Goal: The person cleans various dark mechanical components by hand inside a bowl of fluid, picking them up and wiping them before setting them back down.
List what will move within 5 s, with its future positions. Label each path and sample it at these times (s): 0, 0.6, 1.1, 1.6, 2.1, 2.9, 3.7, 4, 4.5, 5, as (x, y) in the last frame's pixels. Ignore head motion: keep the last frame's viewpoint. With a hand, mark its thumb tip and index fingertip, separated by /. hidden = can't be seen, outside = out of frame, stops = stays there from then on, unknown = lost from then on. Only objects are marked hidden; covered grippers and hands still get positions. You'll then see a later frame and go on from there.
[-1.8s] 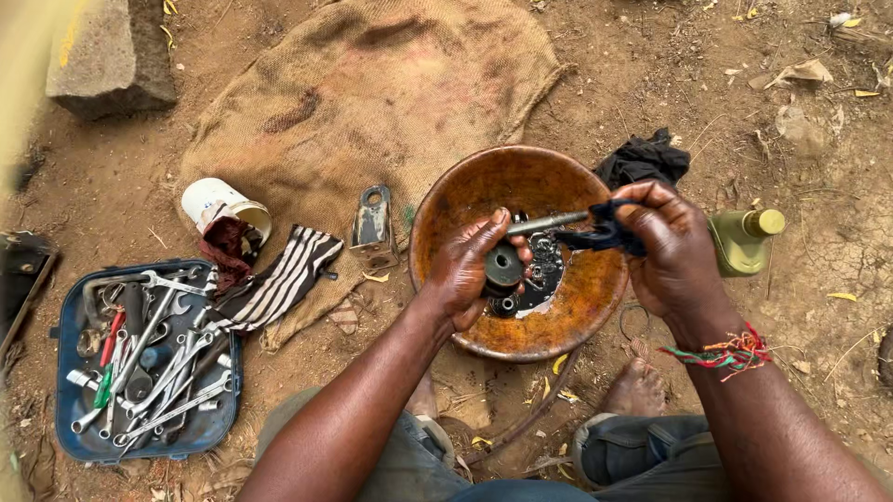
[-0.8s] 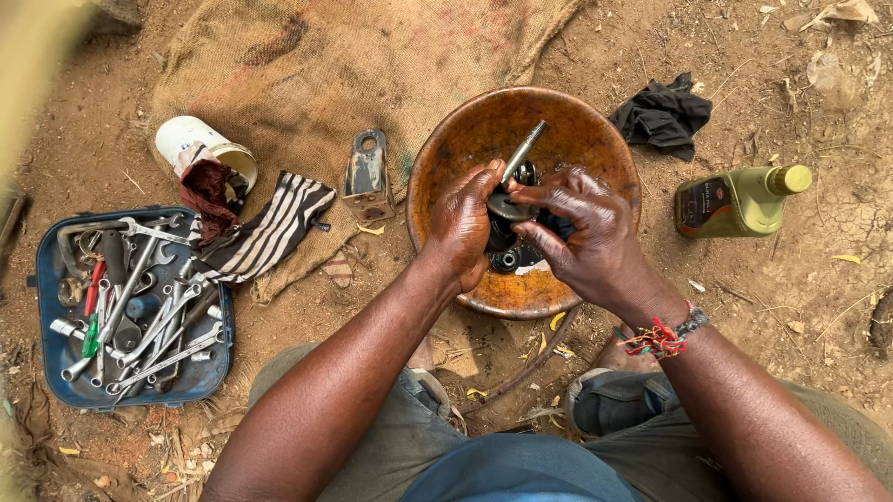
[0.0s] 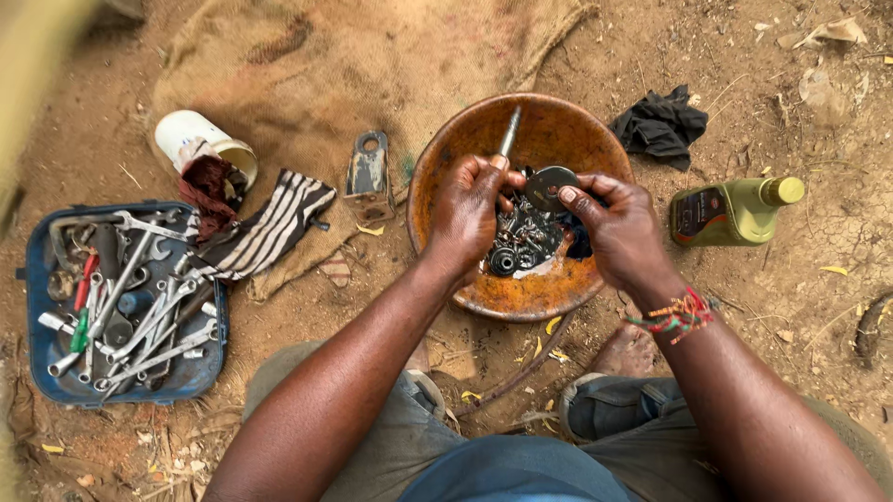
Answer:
long steel bolt: (508, 139) (502, 141) (502, 138) (504, 147) (510, 150) (510, 157) (514, 160) (515, 158) (541, 163) (605, 202)
small dark blue rag: (575, 237) hidden hidden hidden hidden hidden hidden hidden (648, 202) (678, 237)
large dark metal washer: (553, 188) (515, 260) (528, 239) (522, 235) hidden hidden hidden hidden (631, 141) (662, 191)
black rubber bushing with metal sleeve: (505, 261) (505, 261) (505, 261) (505, 261) (506, 260) (507, 267) (500, 270) (501, 270) (632, 154) (683, 174)
left hand: (503, 160)/(508, 175) (496, 160)/(498, 177) (496, 156)/(496, 174) (497, 165)/(493, 184) (498, 167)/(500, 187) (505, 170)/(501, 189) (505, 174)/(504, 196) (506, 173)/(504, 190) (522, 176)/(524, 181) (575, 213)/(571, 212)
right hand: (562, 194)/(554, 188) (522, 262)/(524, 245) (532, 258)/(530, 241) (497, 265)/(527, 239) (502, 276)/(513, 248) (507, 286)/(511, 257) (495, 290)/(507, 260) (493, 289)/(500, 264) (675, 143)/(621, 138) (728, 163)/(640, 175)

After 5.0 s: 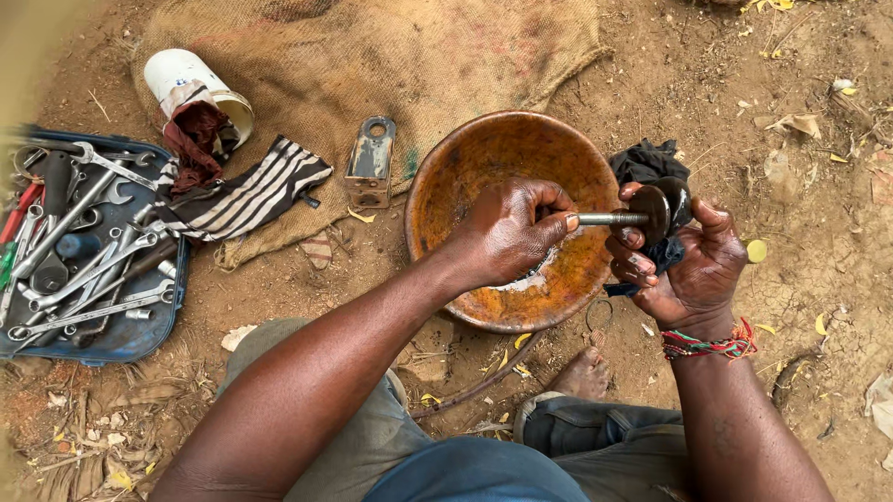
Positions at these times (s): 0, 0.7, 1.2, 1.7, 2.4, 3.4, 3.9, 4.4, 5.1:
long steel bolt: (603, 219) (596, 216) (588, 210) (549, 179) (526, 174) (578, 208) (570, 213) (585, 236) (594, 225)
small dark blue rag: (659, 259) (611, 264) (585, 264) (557, 287) (569, 296) (639, 241) (622, 257) (635, 254) (633, 255)
large dark metal washer: (649, 216) (573, 219) (559, 217) (522, 196) (500, 188) (548, 208) (542, 216) (535, 228) (572, 218)
black rubber bushing with metal sleeve: (673, 204) (596, 218) (579, 215) (543, 189) (521, 181) (570, 208) (563, 215) (558, 230) (599, 221)
round black rubber bushing with cap: hidden hidden (541, 264) (529, 249) (538, 259) (604, 203) (581, 211) (571, 230) (611, 228)
left hand: (575, 226)/(568, 225) (561, 234)/(560, 229) (555, 184)/(587, 204) (506, 162)/(550, 197) (487, 156)/(528, 182) (579, 236)/(564, 179) (549, 187)/(573, 177) (555, 179)/(582, 191) (603, 254)/(598, 197)
right hand: (709, 199)/(632, 200) (618, 220)/(594, 190) (577, 225)/(564, 202) (569, 233)/(554, 237) (564, 259)/(546, 239) (597, 228)/(615, 200) (586, 252)/(607, 206) (579, 269)/(596, 197) (583, 261)/(598, 196)

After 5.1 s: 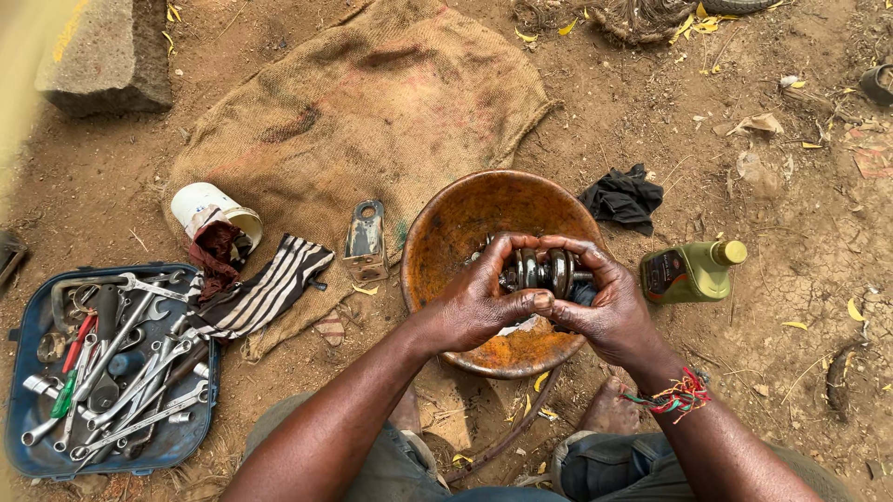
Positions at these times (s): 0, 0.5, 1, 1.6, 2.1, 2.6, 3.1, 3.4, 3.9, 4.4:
long steel bolt: (541, 272) (498, 244) (496, 294) (515, 264) (525, 271) (520, 289) (495, 257) (489, 250) (450, 246) (430, 246)
small dark blue rag: (583, 293) (671, 297) (634, 329) (588, 294) (566, 289) (560, 303) (565, 281) (521, 296) hidden hidden
large dark metal washer: (519, 269) (464, 243) hidden hidden hidden hidden hidden hidden hidden (411, 248)
black rubber bushing with metal sleeve: (530, 269) (479, 243) (490, 277) (501, 262) (512, 260) hidden hidden hidden (434, 244) (419, 247)
round black rubber bushing with cap: (560, 272) (667, 242) (634, 282) (558, 274) (537, 273) (516, 289) (489, 259) (483, 253) (455, 246) (440, 245)
left hand: (546, 296)/(541, 248) (451, 208)/(503, 235) (481, 234)/(525, 275) (496, 242)/(504, 232) (511, 259)/(512, 238) (492, 251)/(522, 250) (460, 221)/(503, 243) (451, 221)/(501, 236) (470, 238)/(449, 224) (461, 256)/(438, 231)
right hand: (540, 305)/(544, 247) (731, 248)/(630, 210) (669, 326)/(624, 241) (539, 317)/(547, 238) (519, 318)/(540, 245) (493, 334)/(525, 249) (518, 286)/(532, 252) (487, 300)/(493, 279) (525, 280)/(528, 286) (497, 276)/(496, 273)

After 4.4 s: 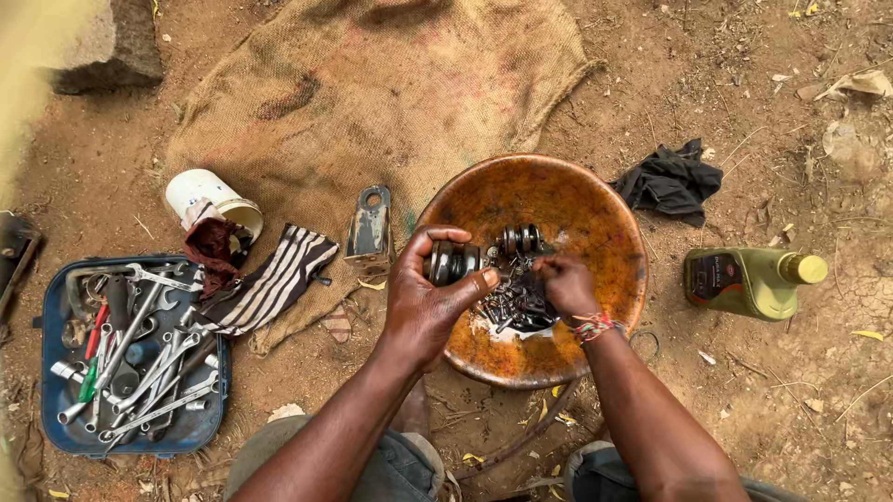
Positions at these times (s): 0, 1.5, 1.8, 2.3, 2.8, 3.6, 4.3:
long steel bolt: (458, 262) (507, 262) (496, 259) (510, 232) (517, 217) (553, 274) (549, 274)
small dark blue rag: hidden (547, 271) (548, 232) hidden hidden (637, 303) (608, 297)
round black rubber bushing with cap: (469, 262) hidden hidden hidden hidden hidden (538, 276)
left hand: (494, 278)/(469, 242) (532, 252)/(519, 255) (520, 265)/(495, 249) (532, 232)/(530, 237) (545, 219)/(529, 214) (559, 255)/(542, 249) (528, 248)/(537, 243)
right hand: (541, 266)/(539, 261) (546, 283)/(554, 257) (542, 249)/(538, 263) (481, 237)/(500, 243) (488, 225)/(500, 231) (640, 272)/(627, 262) (590, 300)/(591, 271)

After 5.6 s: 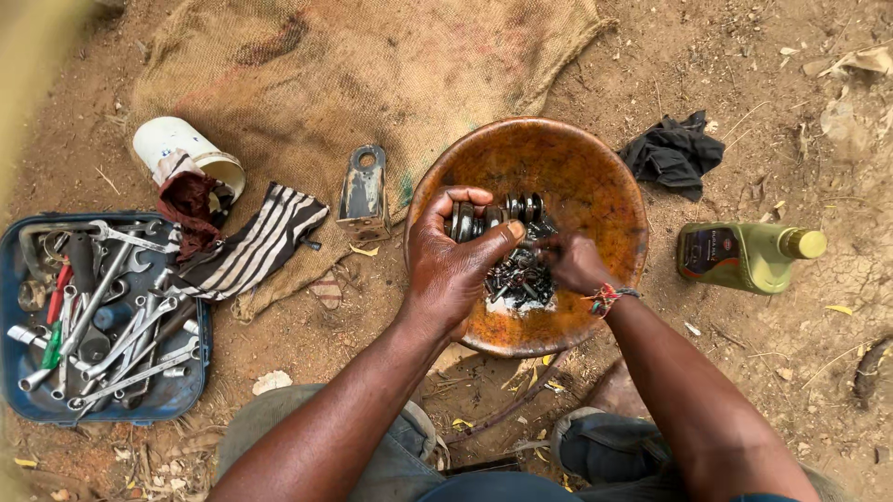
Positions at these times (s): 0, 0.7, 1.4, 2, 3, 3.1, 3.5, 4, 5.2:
long steel bolt: (479, 222) (569, 255) (582, 262) (578, 261) (579, 262) (578, 262) (578, 262) (578, 265) (562, 265)
small dark blue rag: hidden (640, 279) (620, 295) (615, 295) (618, 294) (619, 295) (613, 300) (606, 302) (596, 319)
large dark metal washer: (456, 220) (514, 231) (528, 232) (523, 233) (527, 233) (528, 232) (530, 234) (531, 239) (526, 241)
black rubber bushing with metal sleeve: (466, 222) (525, 235) (540, 237) (535, 236) (537, 236) (538, 237) (540, 237) (541, 242) (537, 245)
small steel hex nut: hidden (601, 260) (612, 264) (605, 262) (602, 266) (605, 268) (603, 267) (600, 273) (585, 277)
left hand: (517, 231)/(490, 202) (574, 236)/(547, 218) (594, 246)/(565, 220) (587, 242)/(561, 221) (591, 245)/(566, 223) (592, 244)/(568, 222) (589, 249)/(567, 226) (596, 252)/(571, 229) (584, 261)/(564, 237)
right hand: (543, 249)/(536, 240) (598, 281)/(602, 254) (620, 248)/(602, 278) (612, 262)/(601, 270) (622, 257)/(606, 267) (614, 265)/(601, 276) (616, 255)/(601, 281) (601, 259)/(594, 283) (583, 267)/(571, 302)

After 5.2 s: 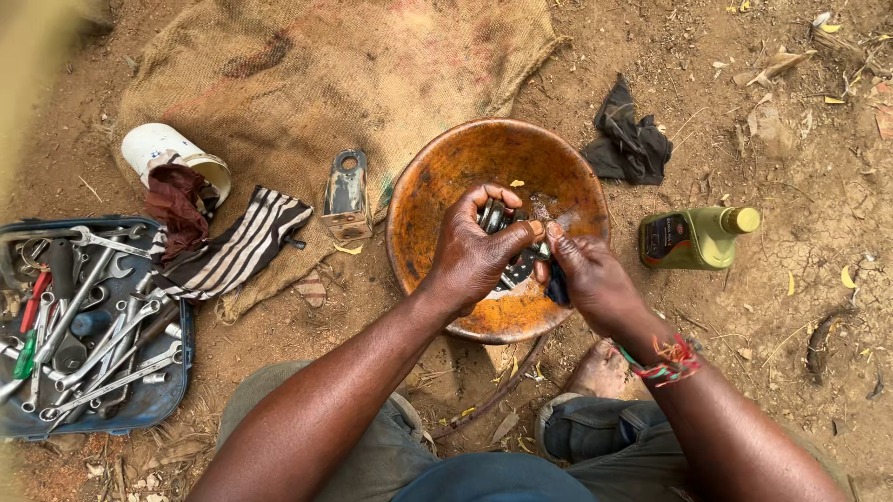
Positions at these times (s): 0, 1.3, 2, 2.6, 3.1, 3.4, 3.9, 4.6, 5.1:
long steel bolt: (519, 234) (473, 207) (464, 180) (458, 161) (342, 113) (350, 112) (372, 84) stops
small dark blue rag: (557, 286) (576, 242) (620, 217) (597, 222) (595, 269) (584, 269) (590, 267) hidden hidden
large dark metal washer: (486, 215) (445, 195) hidden hidden hidden hidden hidden hidden hidden
black rubber bushing with metal sleeve: (495, 218) (453, 198) hidden hidden hidden hidden hidden hidden hidden
round black rubber bushing with cap: hidden hidden hidden (464, 161) (348, 111) (354, 110) (376, 91) stops
left hand: (536, 226)/(518, 209) (489, 207)/(467, 185) (449, 257)/(431, 237) (454, 142)/(439, 149) (346, 114)/(331, 107) (344, 123)/(323, 106) (356, 123)/(348, 117) (476, 195)/(475, 189) (495, 207)/(500, 176)
right hand: (541, 240)/(535, 275) (555, 228)/(556, 224) (593, 223)/(600, 204) (574, 224)/(574, 213) (583, 272)/(579, 266) (570, 270)/(568, 265) (569, 269)/(569, 263) (548, 251)/(527, 238) (527, 252)/(523, 216)

